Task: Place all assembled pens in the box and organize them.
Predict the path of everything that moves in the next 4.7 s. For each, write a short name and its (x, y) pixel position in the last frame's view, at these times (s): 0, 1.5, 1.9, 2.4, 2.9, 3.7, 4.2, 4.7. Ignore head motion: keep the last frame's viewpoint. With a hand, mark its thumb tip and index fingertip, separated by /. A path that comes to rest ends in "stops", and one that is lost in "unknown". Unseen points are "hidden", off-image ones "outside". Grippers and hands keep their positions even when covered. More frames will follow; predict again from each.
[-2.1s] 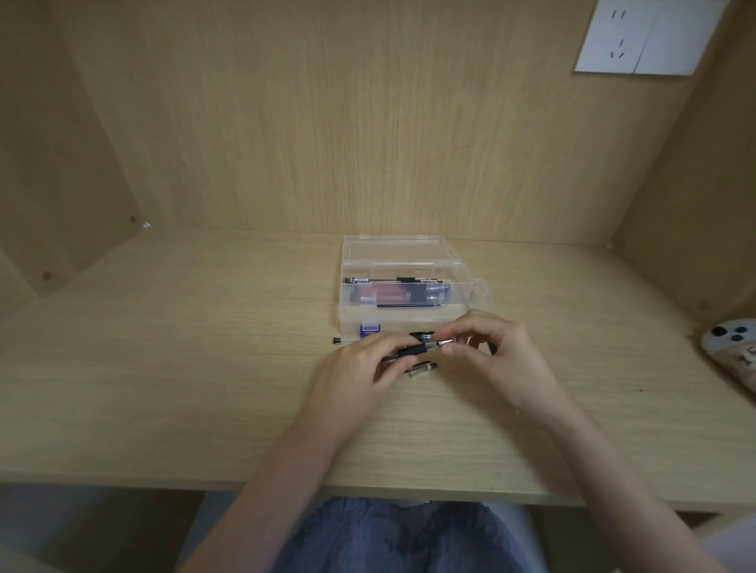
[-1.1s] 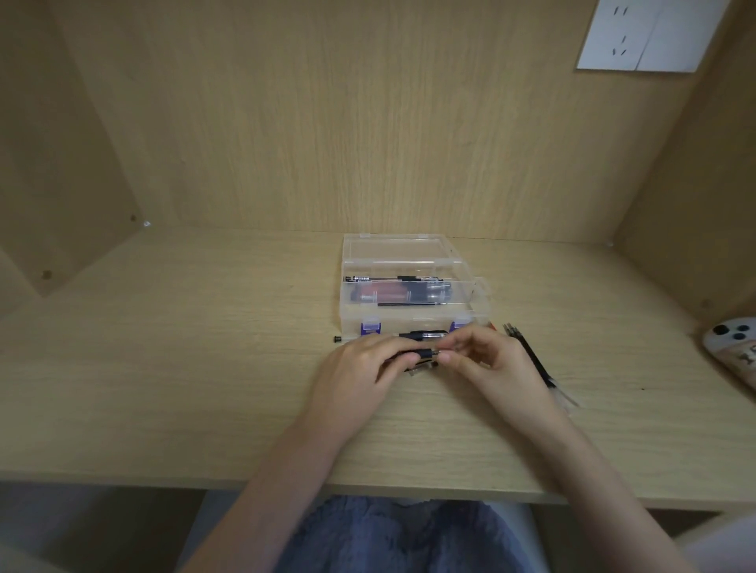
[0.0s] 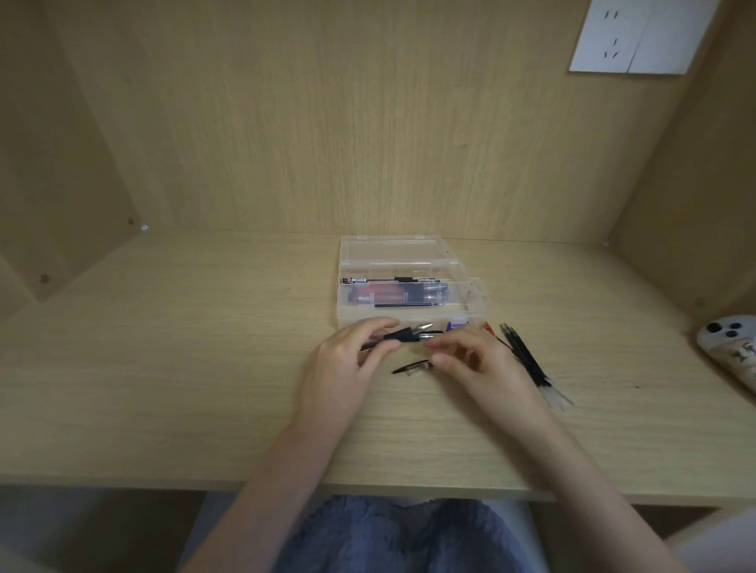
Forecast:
black gel pen: (384, 339) (395, 359) (395, 351) (383, 259) (401, 278) (388, 276) stops
black gel pen: (395, 336) (395, 336) (395, 336) (395, 336) (395, 336) (405, 352) (405, 356) (429, 343)
clear pen cap with black clip: (413, 367) (437, 356) (440, 346) (422, 254) (425, 277) stops
clear pen cap with black clip: (430, 336) (430, 336) (430, 336) (430, 336) (430, 336) (442, 353) (445, 356) (452, 346)
left hand: (399, 344)/(400, 322) (418, 365)/(420, 349) (413, 357)/(414, 342) (388, 261)/(398, 252) (400, 269)/(412, 264) (409, 354)/(421, 344) (376, 272)/(361, 264) (437, 319)/(437, 308)
right hand: (429, 354)/(423, 343) (438, 351)/(429, 348) (441, 344)/(433, 324) (444, 342)/(431, 342) (443, 347)/(428, 339) (431, 361)/(426, 342) (431, 358)/(428, 351) (437, 348)/(430, 343)

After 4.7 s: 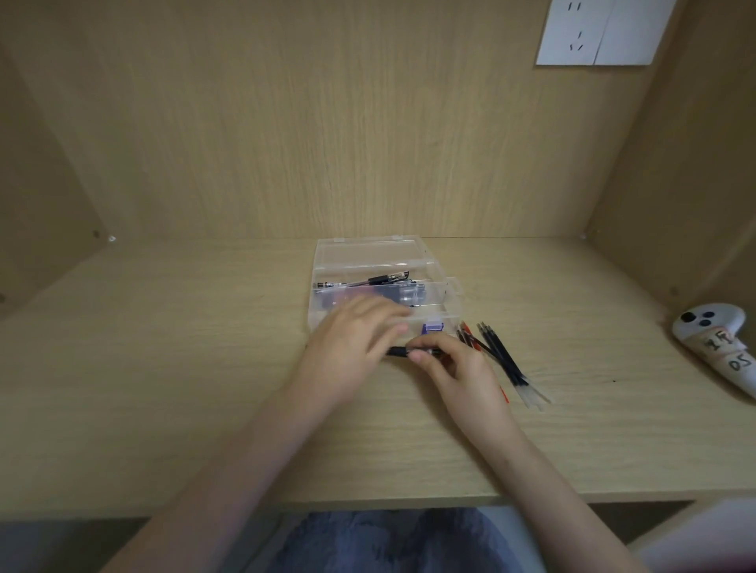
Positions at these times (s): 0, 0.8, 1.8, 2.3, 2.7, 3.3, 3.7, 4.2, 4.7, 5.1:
black gel pen: (392, 351) (340, 364) (358, 369) (357, 369) (356, 367) (353, 367) (353, 354) (352, 355) (355, 361) (362, 362)
clear pen cap with black clip: (421, 351) (414, 356) (400, 367) stops
metal pen tip cone: hidden (380, 348) (402, 367) (414, 359) (417, 357) (418, 355) (436, 341) (432, 351) (428, 362) (428, 362)
black ink refill: hidden hidden hidden hidden hidden hidden (409, 337) (404, 337) (412, 345) (452, 315)
left hand: (408, 323)/(409, 311) (389, 351)/(383, 352) (396, 374)/(389, 365) (392, 375)/(386, 347) (398, 371)/(390, 348) (390, 372)/(380, 357) (376, 352)/(372, 346) (378, 352)/(375, 344) (388, 361)/(384, 353) (389, 362)/(387, 353)
right hand: (410, 352)/(403, 347) (420, 350)/(429, 350) (397, 370)/(396, 368) (404, 367)/(403, 360) (405, 366)/(406, 356) (409, 366)/(408, 351) (426, 343)/(426, 338) (412, 359)/(415, 355) (416, 347)/(412, 341) (499, 278)/(488, 288)

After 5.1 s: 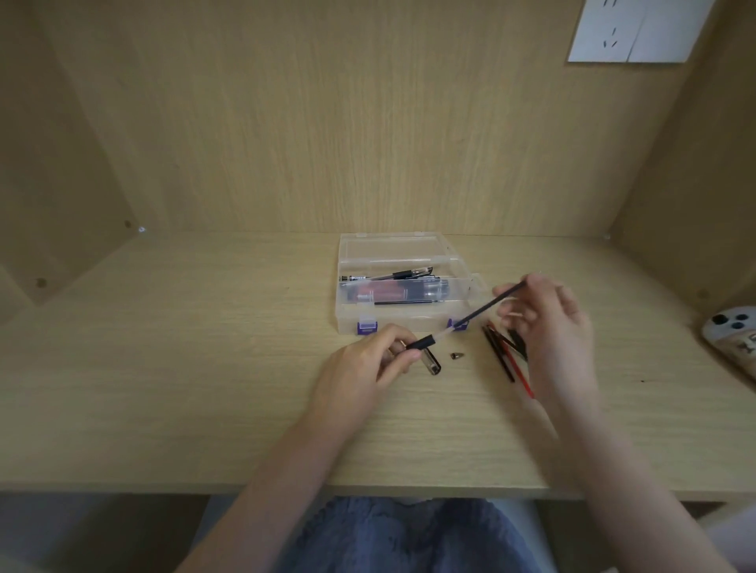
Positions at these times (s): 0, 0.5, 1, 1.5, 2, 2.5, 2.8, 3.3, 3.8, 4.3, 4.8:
black gel pen: (402, 350) (404, 354) (403, 352) (403, 348) (401, 349) (399, 350) (399, 350) (400, 350) (391, 337) stops
black ink refill: (482, 310) (529, 354) hidden hidden hidden hidden hidden hidden hidden hidden hidden
black ink refill: hidden hidden hidden hidden hidden (411, 327) (411, 326) (407, 313) (455, 281) (470, 310) (469, 313)
left hand: (418, 354)/(416, 346) (423, 358)/(419, 352) (422, 356)/(419, 348) (418, 351)/(416, 349) (417, 352)/(414, 346) (417, 352)/(416, 346) (417, 352)/(416, 348) (416, 351)/(415, 348) (404, 338)/(405, 333) stops
right hand: (531, 274)/(519, 284) (504, 308)/(509, 319) (468, 278)/(459, 281) (410, 293)/(422, 302) (409, 295)/(434, 324) (411, 298)/(429, 320) (411, 299)/(418, 308) (433, 312)/(423, 304) (494, 250)/(477, 258) (523, 291)/(508, 296) (521, 293)/(505, 300)

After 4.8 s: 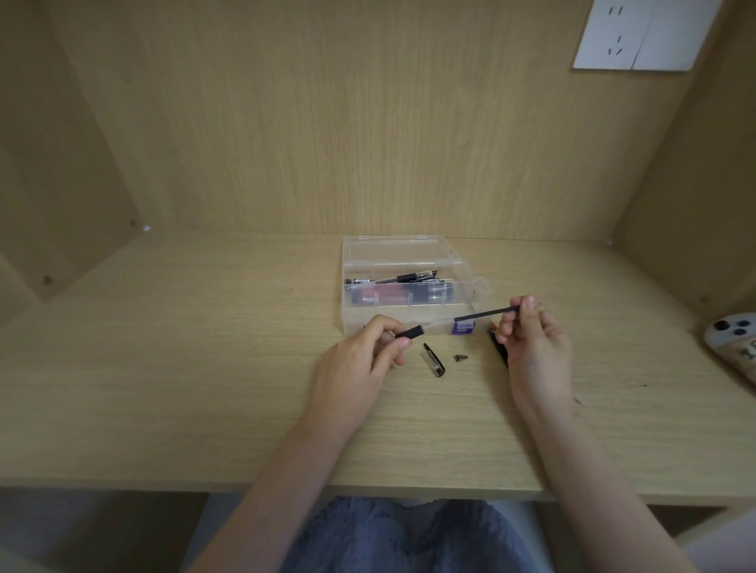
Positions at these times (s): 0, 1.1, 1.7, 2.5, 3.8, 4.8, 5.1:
black gel pen: (395, 338) (387, 339) (388, 345) (392, 351) (413, 354) (412, 354) (404, 357)
metal pen tip cone: (461, 357) (458, 357) (461, 332) (451, 342) (452, 346) (450, 344) (445, 350)
black ink refill: (475, 315) (427, 322) (430, 333) hidden hidden hidden hidden
left hand: (404, 340)/(405, 335) (405, 340)/(403, 332) (409, 348)/(406, 339) (416, 358)/(413, 346) (411, 358)/(440, 340) (409, 355)/(440, 339) (417, 355)/(423, 331)
right hand: (525, 297)/(510, 303) (458, 355)/(456, 340) (458, 338)/(453, 327) (446, 349)/(444, 338) (443, 352)/(446, 339) (444, 351)/(443, 339) (438, 356)/(438, 346)

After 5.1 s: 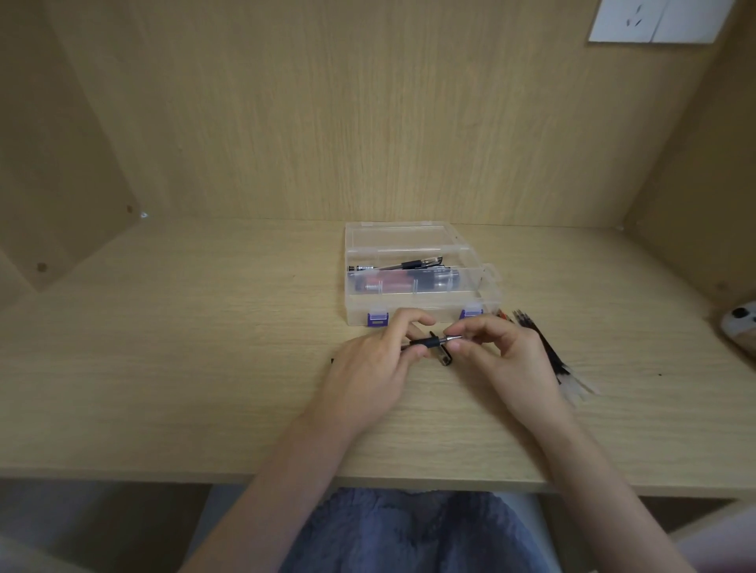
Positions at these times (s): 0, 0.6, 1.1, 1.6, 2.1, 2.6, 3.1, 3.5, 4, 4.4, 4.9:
black gel pen: (410, 345) (408, 344) (407, 343) (400, 330) (409, 321) (407, 326) (410, 333) (409, 340) (414, 344) (409, 336) (400, 252)
clear pen cap with black clip: (443, 352) (443, 352) (443, 352) (443, 352) (434, 344) (466, 318) (461, 321) (453, 330) (451, 340) (453, 324) (440, 247)
metal pen tip cone: (454, 338) (450, 340) (450, 339) (447, 315) (439, 303) (440, 309) (446, 322) hidden hidden hidden hidden
left hand: (424, 344)/(431, 319) (429, 348)/(438, 333) (426, 347)/(434, 335) (411, 332)/(424, 324) (402, 324)/(434, 294) (402, 328)/(429, 307) (411, 333)/(437, 319) (420, 341)/(437, 324) (421, 350)/(435, 337) (421, 340)/(433, 326) (406, 256)/(419, 248)
right hand: (446, 345)/(446, 334) (448, 339)/(446, 341) (449, 338)/(446, 338) (464, 318)/(453, 328) (440, 349)/(433, 335) (483, 315)/(465, 304) (479, 317)/(468, 309) (465, 329)/(455, 318) (455, 337)/(445, 330) (456, 324)/(447, 302) (442, 332)/(435, 343)

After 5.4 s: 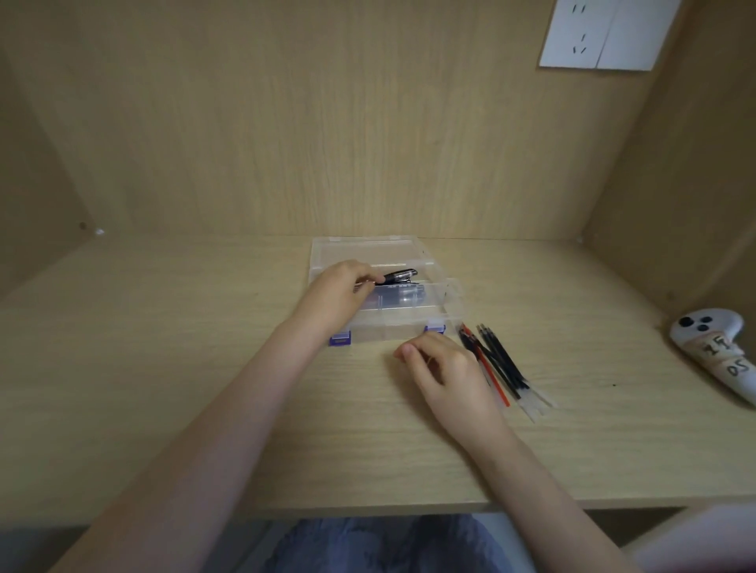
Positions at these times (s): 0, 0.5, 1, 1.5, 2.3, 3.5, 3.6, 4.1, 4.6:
bunch of black and red refills: (497, 366) (497, 366) (497, 366) (496, 361) (440, 369) (406, 374) (398, 338) (376, 315) (372, 316)
left hand: (370, 282)/(383, 278) (383, 281)/(381, 281) (395, 303)/(403, 291) (427, 371)/(421, 336) (431, 370)/(428, 351) (374, 374)/(400, 356) (362, 344)/(391, 323) (361, 309)/(371, 298) (313, 291)/(329, 284)
right hand: (405, 348)/(398, 359) (405, 347)/(397, 359) (428, 331)/(414, 341) (519, 376)/(510, 353) (449, 386)/(431, 343) (434, 374)/(423, 382) (420, 336)/(406, 339) (380, 305)/(380, 310) (405, 296)/(391, 305)

